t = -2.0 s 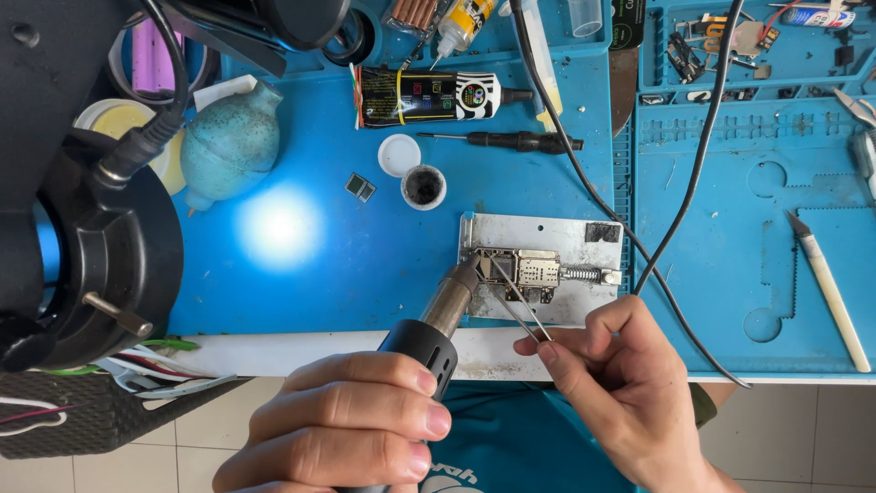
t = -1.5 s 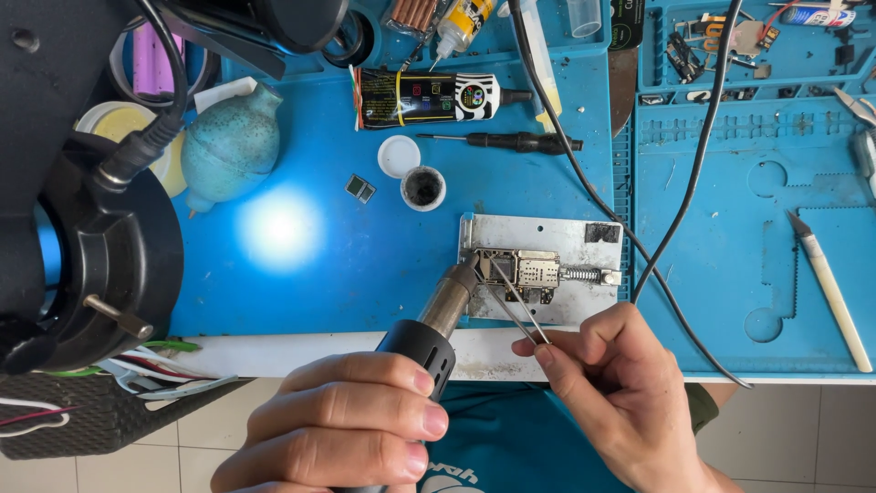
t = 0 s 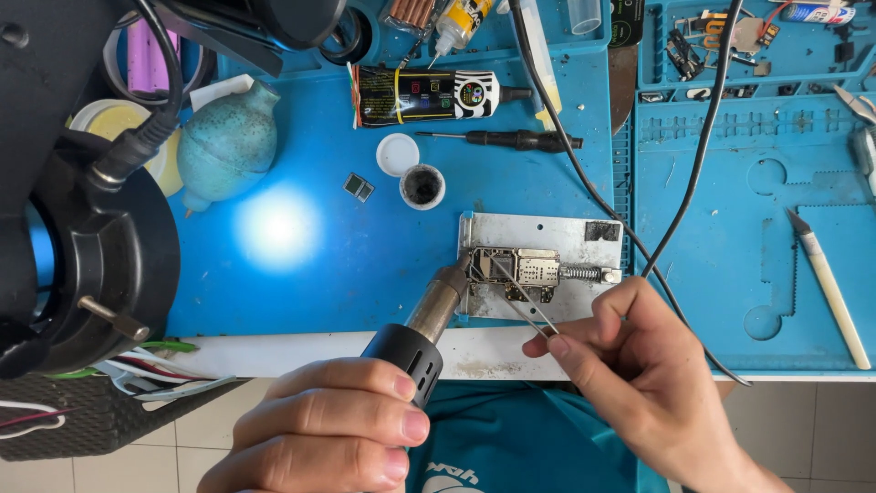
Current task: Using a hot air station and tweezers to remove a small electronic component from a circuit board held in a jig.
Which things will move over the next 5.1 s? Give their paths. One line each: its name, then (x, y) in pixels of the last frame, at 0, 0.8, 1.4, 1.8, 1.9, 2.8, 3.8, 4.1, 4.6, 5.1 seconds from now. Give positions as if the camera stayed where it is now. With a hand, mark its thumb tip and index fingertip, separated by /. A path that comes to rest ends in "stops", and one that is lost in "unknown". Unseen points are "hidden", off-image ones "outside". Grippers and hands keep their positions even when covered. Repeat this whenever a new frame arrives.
hot air gun with black handle and metal nozzle: (404, 359) (394, 375) (384, 364) (392, 364) (392, 365) (408, 355) (404, 358) stops
metal tweezers: (541, 322) (569, 289) (564, 282) (560, 289) stops
left hand: (358, 472)/(391, 457) (344, 480)/(383, 481) (315, 473)/(378, 466) (318, 461)/(386, 468) (327, 460)/(388, 464) (408, 412)/(410, 446) (395, 416)/(405, 460) (399, 421)/(403, 462) (378, 427)/(401, 459) (357, 419)/(323, 465)
right hand: (560, 350)/(600, 349) (608, 298)/(639, 283) (601, 285)/(628, 265) (597, 301)/(632, 287) (597, 302)/(631, 289) (597, 307)/(638, 299) (595, 311)/(640, 302) (594, 312)/(641, 303) stops

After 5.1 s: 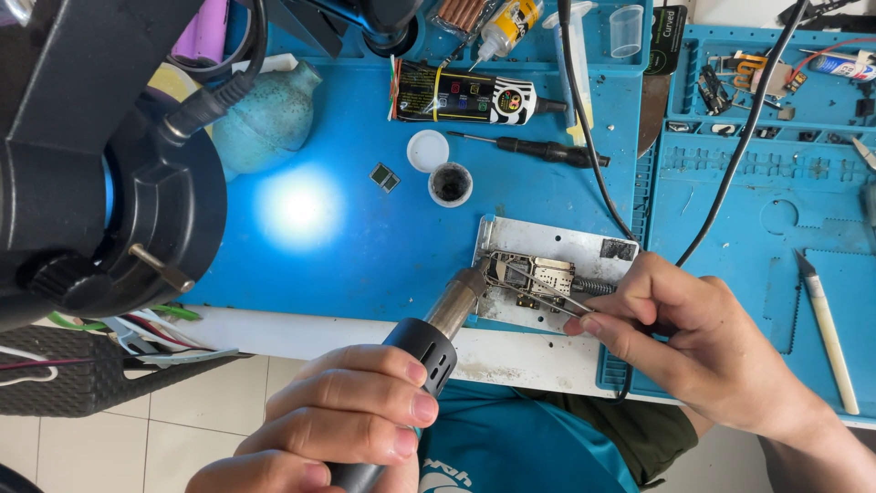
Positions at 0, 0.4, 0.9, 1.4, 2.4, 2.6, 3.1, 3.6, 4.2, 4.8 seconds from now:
hot air gun with black handle and metal nozzle: (419, 349) (418, 349) (416, 349) (419, 348) (402, 345) (401, 346) (405, 348) (414, 351) (413, 355) (401, 356)
metal tweezers: (568, 304) (568, 304) (568, 305) (568, 305) (571, 308) (571, 309) (567, 308) (566, 309) (564, 316) (554, 326)
left hand: (372, 402)/(335, 443) (347, 416)/(334, 452) (342, 431)/(342, 452) (350, 426)/(367, 455) (356, 412)/(388, 445) (351, 416)/(387, 444) (363, 418)/(390, 446) (368, 420)/(396, 450) (340, 446)/(390, 454) (323, 442)/(379, 452)
right hand: (599, 329)/(649, 330) (601, 330)/(648, 332) (598, 329)/(648, 335) (600, 325)/(650, 334) (609, 323)/(657, 330) (610, 321)/(657, 329) (605, 323)/(649, 327) (601, 331)/(652, 334) (592, 336)/(648, 342) (578, 351)/(635, 355)

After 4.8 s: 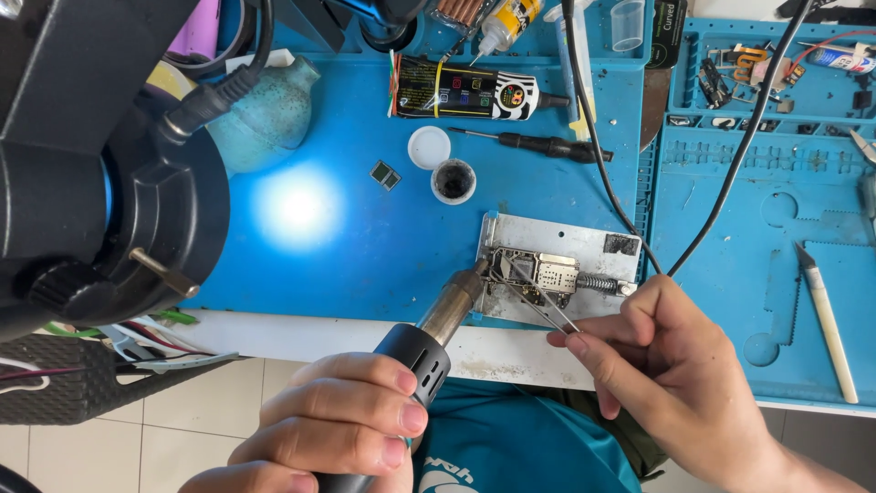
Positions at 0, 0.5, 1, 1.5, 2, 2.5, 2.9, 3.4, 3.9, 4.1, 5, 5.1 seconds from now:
metal tweezers: (560, 320) (552, 324) (602, 291) (583, 283) (587, 277) (586, 274) (572, 292) (557, 296) (555, 300) stops
left hand: (336, 446)/(391, 453) (346, 445)/(396, 456) (340, 458)/(390, 465) (319, 469)/(384, 465) (329, 462)/(386, 462) (326, 454)/(384, 463) (346, 437)/(386, 465) (324, 455)/(388, 467) (324, 465)/(385, 471) (320, 471)/(391, 462) (338, 456)/(398, 461) (343, 458)/(398, 462)
right hand: (585, 346)/(643, 349) (574, 357)/(633, 361) (636, 336)/(626, 289) (619, 321)/(609, 279) (624, 308)/(604, 268) (623, 303)/(599, 268) (614, 331)/(600, 293) (584, 342)/(583, 312) (580, 339)/(581, 313) (583, 339)/(582, 315) (586, 339)/(579, 326) (587, 340)/(579, 327)

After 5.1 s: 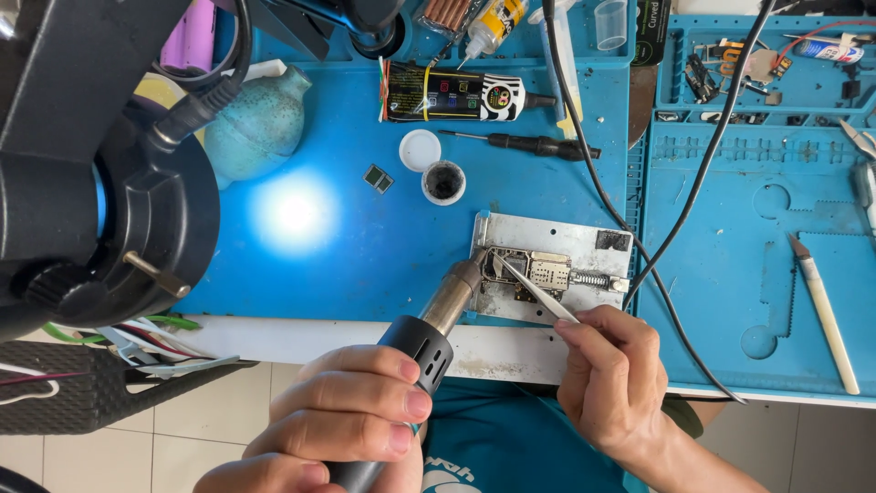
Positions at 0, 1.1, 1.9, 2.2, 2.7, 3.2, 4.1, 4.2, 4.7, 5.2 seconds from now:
hot air gun with black handle and metal nozzle: (415, 348) (415, 361) (407, 363) (406, 363) (400, 372) (379, 374) (389, 381) (391, 379) (390, 378) (379, 384)
metal tweezers: (549, 301) (611, 291) (603, 283) (601, 286) (592, 292) (551, 331) (543, 343) (541, 342) (538, 343) (539, 349)
left hand: (331, 446)/(390, 453) (348, 445)/(397, 463) (318, 466)/(384, 464) (315, 470)/(383, 464) (314, 467)/(379, 471) (333, 458)/(359, 476) (342, 467)/(376, 478) (334, 469)/(378, 477) (367, 457)/(372, 473) (298, 475)/(359, 482)
right hand: (581, 334)/(573, 321) (669, 321)/(645, 291) (664, 310)/(638, 284) (666, 310)/(635, 285) (661, 315)/(630, 296) (587, 360)/(576, 341) (549, 366)/(552, 343) (550, 371)/(551, 343) (552, 377)/(548, 351) (560, 378)/(556, 359)

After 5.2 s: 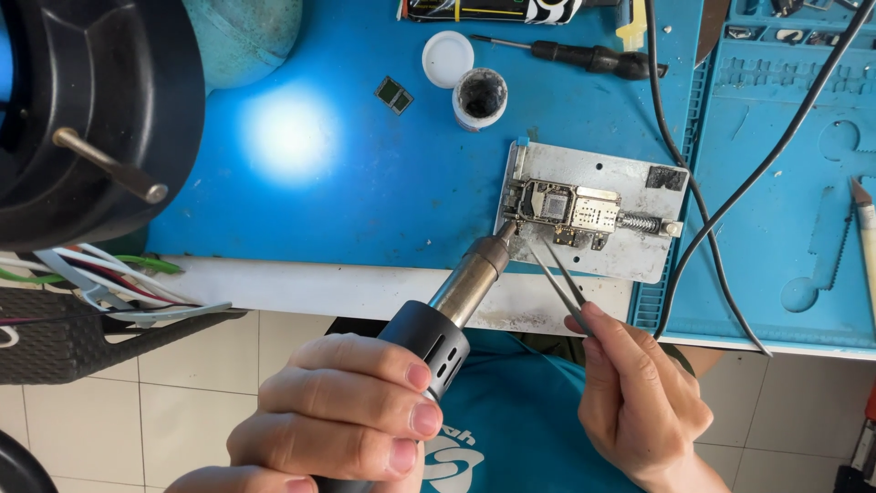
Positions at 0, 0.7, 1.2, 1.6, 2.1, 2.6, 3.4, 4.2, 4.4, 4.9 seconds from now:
hot air gun with black handle and metal nozzle: (424, 340) (427, 338) (434, 332) (438, 331) (441, 329) (445, 329) (441, 332) (438, 321) stops
metal tweezers: (575, 303) (573, 295) (576, 292) stops
left hand: (339, 452)/(400, 452) (374, 446)/(406, 451) (389, 431)/(416, 440) (386, 436)/(418, 439) (389, 423)/(420, 435) (391, 424)/(422, 434) (380, 423)/(413, 438) (369, 415)/(411, 431) (385, 411)/(413, 430) (396, 413)/(419, 430)
right hand: (598, 334)/(595, 313) (572, 333)/(588, 293) (580, 322)/(594, 290) (583, 322)/(599, 292) (581, 318)/(597, 284) (584, 312)/(600, 280) (583, 312)/(599, 281) (583, 313)/(599, 291) stops

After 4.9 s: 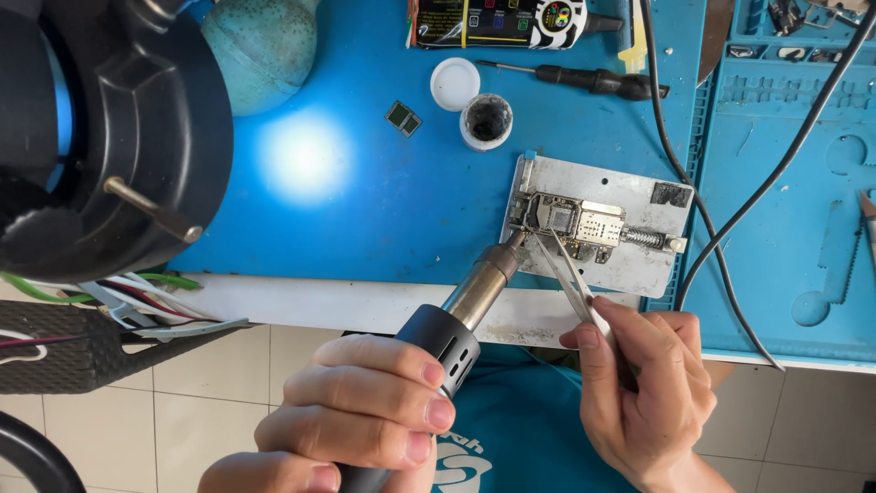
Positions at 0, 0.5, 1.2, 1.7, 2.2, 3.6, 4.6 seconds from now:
hot air gun with black handle and metal nozzle: (437, 341) (437, 339) (440, 337) (443, 339) (445, 339) (456, 331) (475, 315)
left hand: (395, 430)/(419, 446) (368, 438)/(416, 443) (373, 435)/(419, 442) (378, 434)/(423, 444) (392, 427)/(424, 443) (430, 418)/(433, 443) (422, 398)/(363, 448)
right hand: (587, 327)/(602, 308) (596, 322)/(605, 302) (600, 324)/(606, 306) (602, 330)/(608, 311) (605, 333)/(610, 318) stops

